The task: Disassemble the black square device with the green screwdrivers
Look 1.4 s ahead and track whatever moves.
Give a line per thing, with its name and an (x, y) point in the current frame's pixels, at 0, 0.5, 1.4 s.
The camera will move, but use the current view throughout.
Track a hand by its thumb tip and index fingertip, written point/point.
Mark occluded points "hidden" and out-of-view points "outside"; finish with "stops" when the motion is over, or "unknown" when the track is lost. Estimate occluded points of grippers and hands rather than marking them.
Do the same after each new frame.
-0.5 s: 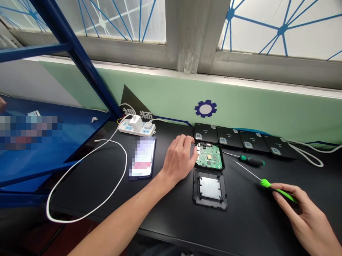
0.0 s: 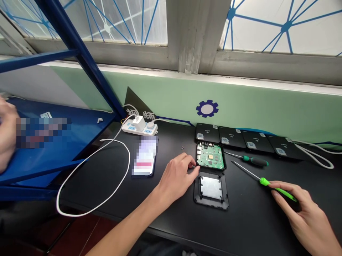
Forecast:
left hand: (196, 166)/(194, 169) (196, 168)/(197, 173) (193, 174)/(192, 175)
right hand: (271, 194)/(269, 186) (279, 204)/(282, 189) (212, 224)/(202, 178)

